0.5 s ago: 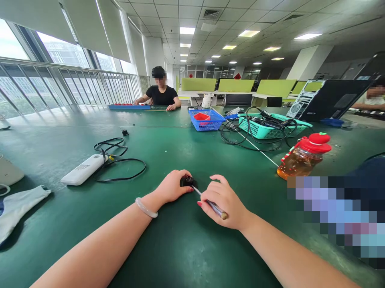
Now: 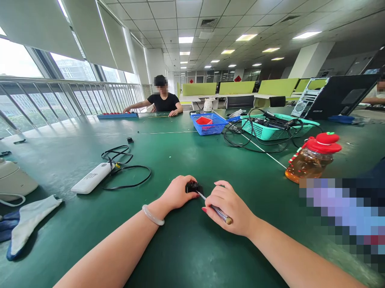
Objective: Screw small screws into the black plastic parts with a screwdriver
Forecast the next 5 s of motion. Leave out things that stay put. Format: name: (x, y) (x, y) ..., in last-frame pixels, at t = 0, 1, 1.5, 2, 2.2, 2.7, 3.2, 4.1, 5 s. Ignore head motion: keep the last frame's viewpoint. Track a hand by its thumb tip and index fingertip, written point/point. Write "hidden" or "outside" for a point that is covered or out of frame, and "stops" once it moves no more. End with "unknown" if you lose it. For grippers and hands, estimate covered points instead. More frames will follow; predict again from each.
screwdriver with silver-purple handle: (217, 210) (221, 195) (224, 192) (225, 187) (225, 185) (226, 183) (224, 183) (227, 189) (224, 196)
small black plastic insert: hidden hidden (196, 180) (197, 180) (198, 179) (198, 180) (201, 179) (204, 182) (204, 182)
left hand: (197, 194)/(197, 184) (198, 195)/(198, 184) (198, 195)/(196, 181) (197, 195)/(196, 181) (197, 195)/(196, 180) (197, 195)/(197, 180) (197, 195)/(198, 181) (198, 195)/(201, 183) (201, 203)/(204, 186)
right hand: (207, 206)/(210, 211) (212, 190)/(215, 199) (214, 189)/(213, 198) (218, 181)/(216, 191) (222, 176)/(218, 186) (227, 172)/(220, 183) (225, 173)/(216, 180) (218, 183)/(221, 194) (212, 189)/(218, 204)

